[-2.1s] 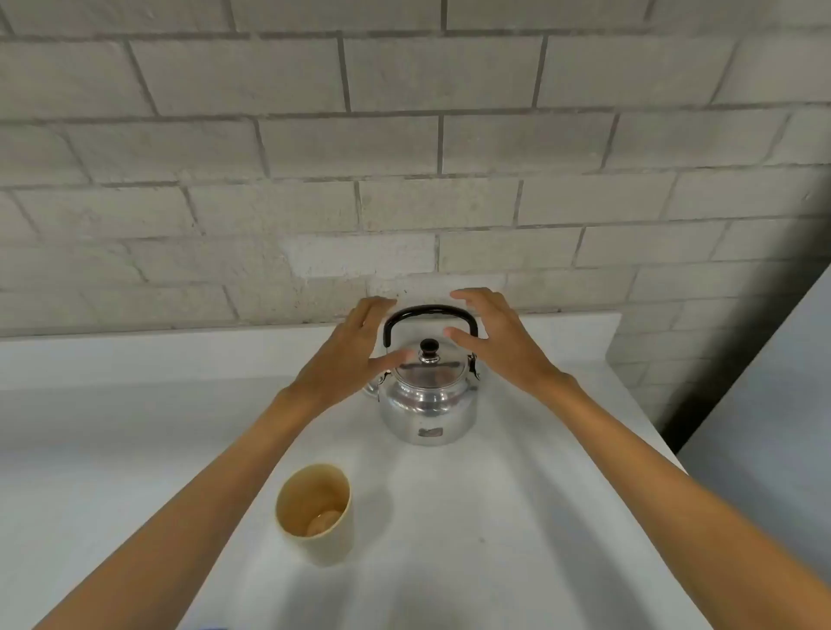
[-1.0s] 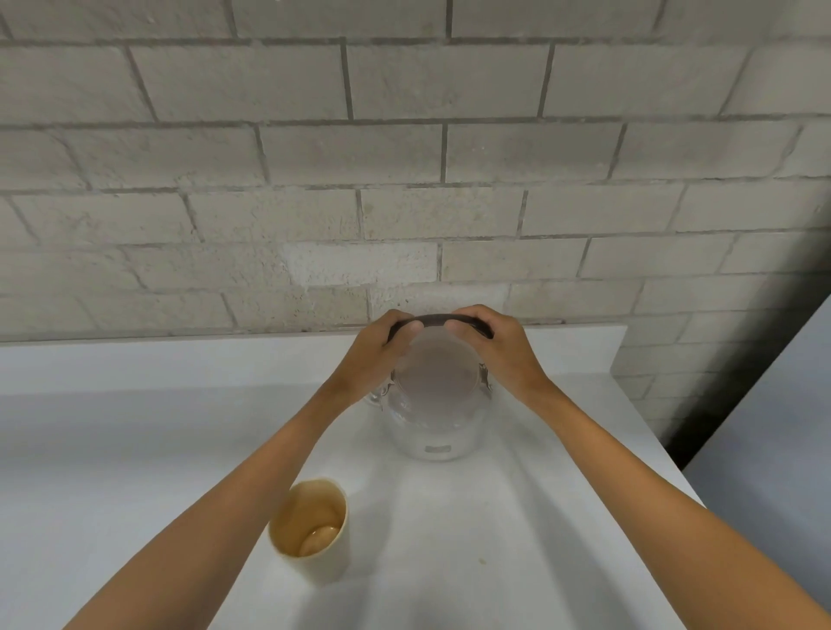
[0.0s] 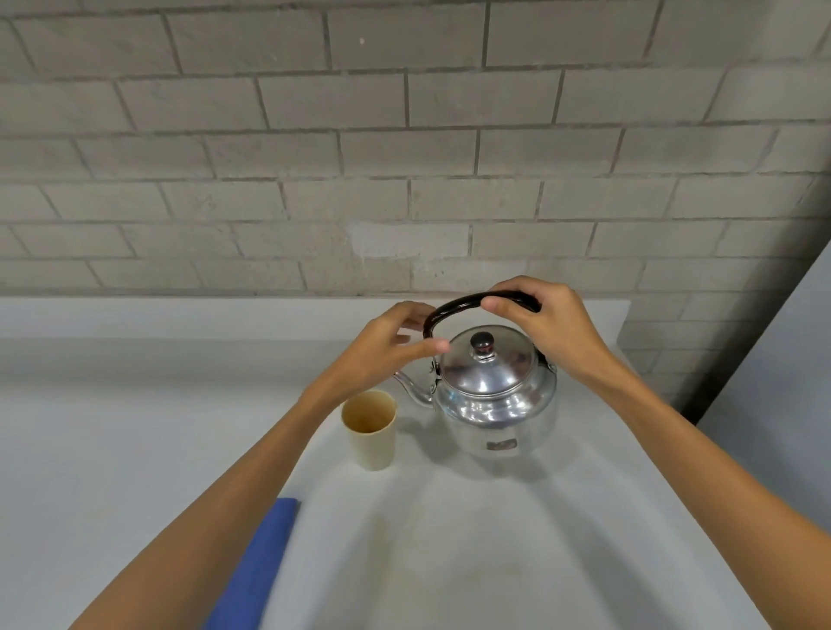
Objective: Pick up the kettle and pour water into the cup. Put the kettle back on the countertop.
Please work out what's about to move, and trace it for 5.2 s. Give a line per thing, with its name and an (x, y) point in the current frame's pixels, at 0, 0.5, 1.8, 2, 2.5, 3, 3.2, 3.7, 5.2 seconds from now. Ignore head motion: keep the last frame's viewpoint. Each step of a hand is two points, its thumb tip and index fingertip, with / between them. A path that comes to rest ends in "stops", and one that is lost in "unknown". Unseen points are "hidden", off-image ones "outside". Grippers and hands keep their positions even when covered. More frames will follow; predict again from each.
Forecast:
silver kettle with black handle: (493, 392) (488, 402) (508, 387) (513, 385) (519, 382) (520, 379) (519, 381) (506, 391) (463, 376)
left hand: (449, 340)/(440, 313) (391, 451)/(371, 377) (385, 449)/(372, 387) (385, 449)/(372, 387) (384, 448)/(370, 386) (384, 448)/(370, 386) (385, 447)/(371, 386) (386, 448)/(369, 384) (458, 305)/(457, 311)
right hand: (484, 299)/(481, 294) (456, 315)/(455, 309) (453, 312)/(453, 299) (454, 310)/(454, 297) (456, 311)/(455, 299) (450, 311)/(449, 297) (450, 312)/(449, 299) (452, 313)/(451, 302) (477, 306)/(474, 309)

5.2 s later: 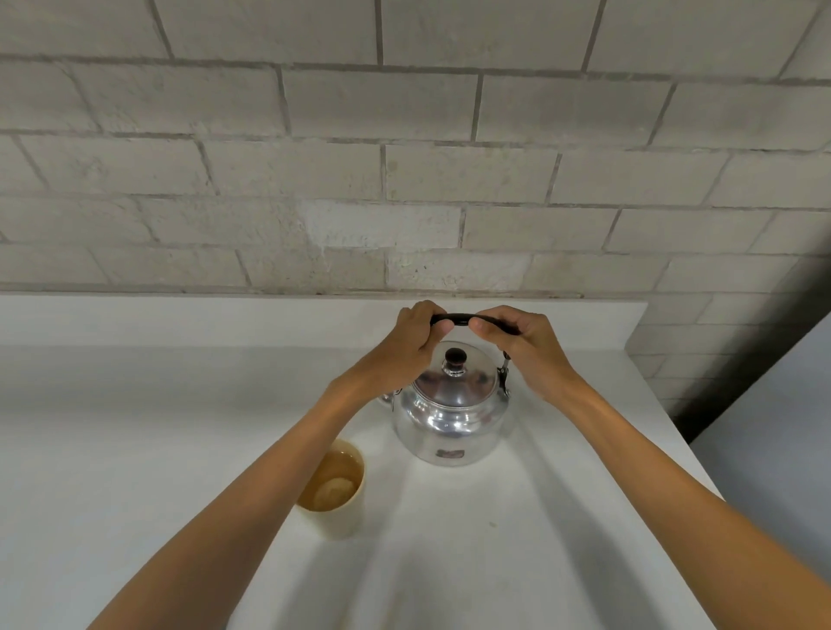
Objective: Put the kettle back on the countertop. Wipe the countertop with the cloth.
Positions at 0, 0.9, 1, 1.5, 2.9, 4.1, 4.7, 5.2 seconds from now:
silver kettle with black handle: (451, 408) (445, 385) stops
folded blue cloth: (219, 614) (219, 614) (219, 614) (219, 614) (233, 597) (365, 596) outside (424, 628)
left hand: (446, 320)/(445, 325) (449, 307)/(437, 275) (450, 310)/(436, 275) (415, 411)/(407, 360) outside outside outside/(294, 623) outside/(293, 628)
right hand: (472, 323)/(468, 325) (463, 307)/(471, 274) (468, 303)/(476, 269) (459, 376)/(450, 362) outside/(207, 567) outside/(312, 585) outside outside

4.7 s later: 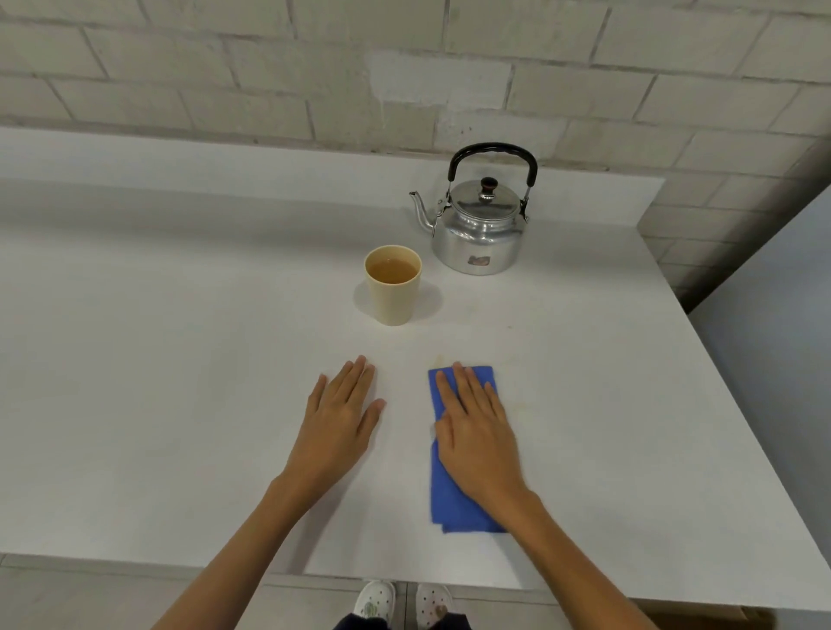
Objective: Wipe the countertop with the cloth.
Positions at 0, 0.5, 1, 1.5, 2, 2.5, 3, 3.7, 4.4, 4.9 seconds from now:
folded blue cloth: (466, 448) (440, 442) (524, 405) (499, 454) (566, 341) (491, 380) (529, 413) (427, 407) (424, 425) (324, 403)
left hand: (379, 398)/(369, 358) (377, 401)/(368, 361) (379, 402)/(369, 363) (378, 403)/(370, 364) (380, 400)/(371, 363) (382, 402)/(373, 363) (379, 402)/(369, 365) (371, 401)/(370, 372) (333, 422)/(336, 399) (286, 440)/(281, 400)
right hand: (445, 412)/(445, 364) (416, 411)/(414, 365) (509, 368)/(517, 332) (482, 411)/(484, 368) (552, 305)/(557, 281) (482, 340)/(482, 307) (514, 371)/(517, 334) (404, 378)/(407, 339) (394, 389)/(398, 347) (295, 368)/(309, 331)

